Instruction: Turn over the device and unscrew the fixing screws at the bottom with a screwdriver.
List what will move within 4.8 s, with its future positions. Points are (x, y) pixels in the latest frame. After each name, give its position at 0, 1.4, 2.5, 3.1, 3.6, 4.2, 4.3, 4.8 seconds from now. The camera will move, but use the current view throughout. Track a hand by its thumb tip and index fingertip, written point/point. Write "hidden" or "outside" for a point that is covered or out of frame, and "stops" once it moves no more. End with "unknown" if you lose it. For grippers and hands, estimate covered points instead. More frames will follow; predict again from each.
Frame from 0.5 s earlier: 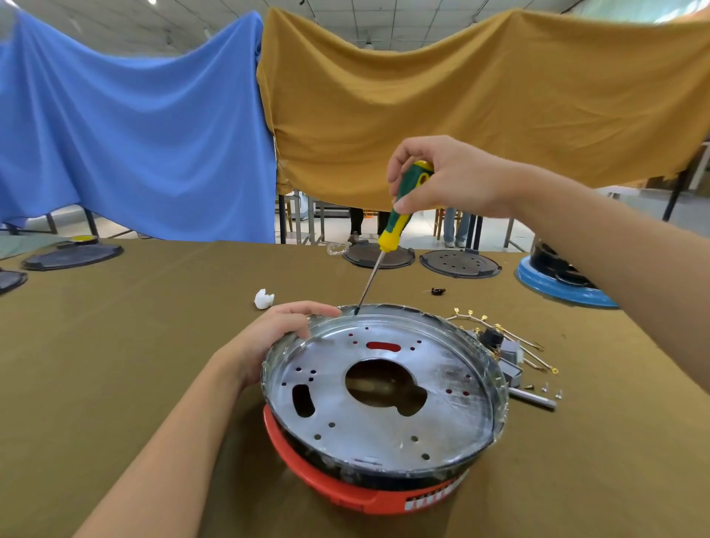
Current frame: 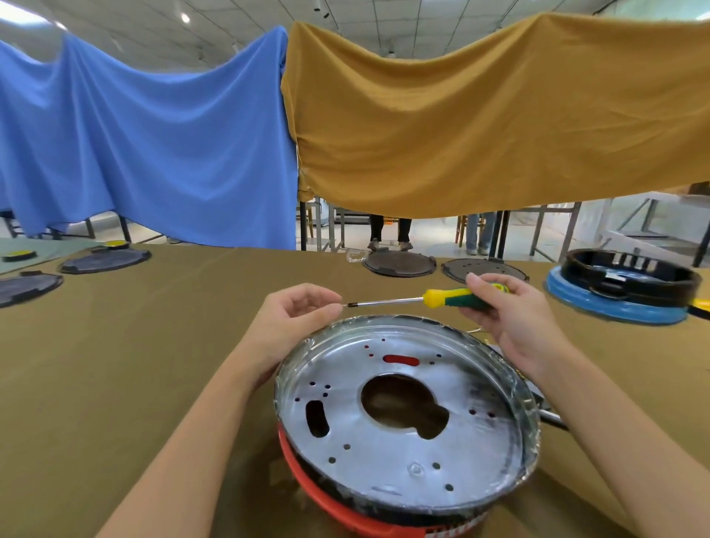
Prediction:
green and yellow screwdriver: (435, 298) (472, 278) (507, 283) (595, 341) (621, 358) (535, 372) (511, 372) (612, 290)
round perforated metal plate: (406, 413) (406, 413) (406, 413) (406, 413) (395, 415) (348, 322) (330, 316) (292, 306)
red plastic base ring: (388, 477) (388, 477) (388, 477) (388, 477) (388, 477) (388, 477) (396, 446) (500, 323)
small metal screw: (345, 305) (296, 311) (441, 319) hidden hidden hidden hidden hidden
left hand: (343, 311)/(342, 304) (306, 286)/(314, 291) (442, 322)/(438, 326) (322, 352)/(333, 323) (301, 364)/(318, 342) (260, 349)/(269, 337) (247, 357)/(250, 348) (221, 354)/(220, 341)
right hand: (469, 278)/(473, 281) (519, 257)/(524, 272) (447, 321)/(482, 309) (609, 402)/(617, 393) (600, 408)/(632, 396) (479, 377)/(489, 395) (467, 394)/(491, 401) (583, 315)/(595, 319)

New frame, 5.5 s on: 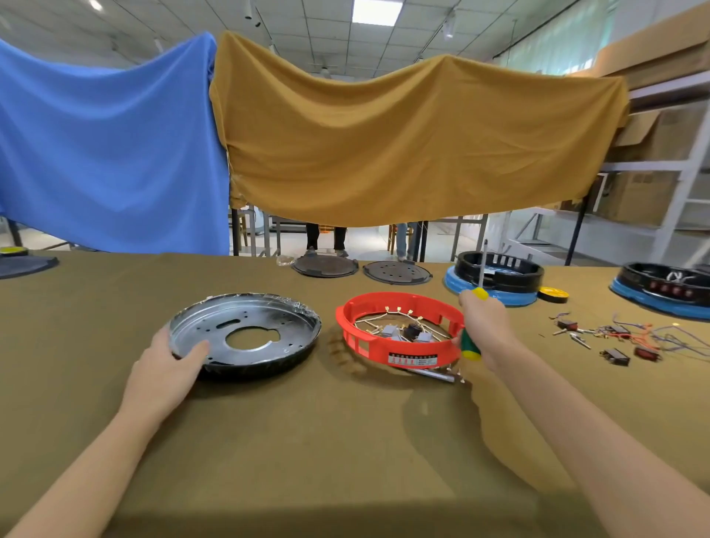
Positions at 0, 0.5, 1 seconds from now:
green and yellow screwdriver: (479, 294) (340, 379) (347, 373)
left hand: (205, 339)/(188, 326) (233, 366)/(221, 359) (234, 365)/(217, 347)
right hand: (463, 301)/(461, 313) (335, 389)/(351, 393) (381, 375)/(379, 382)

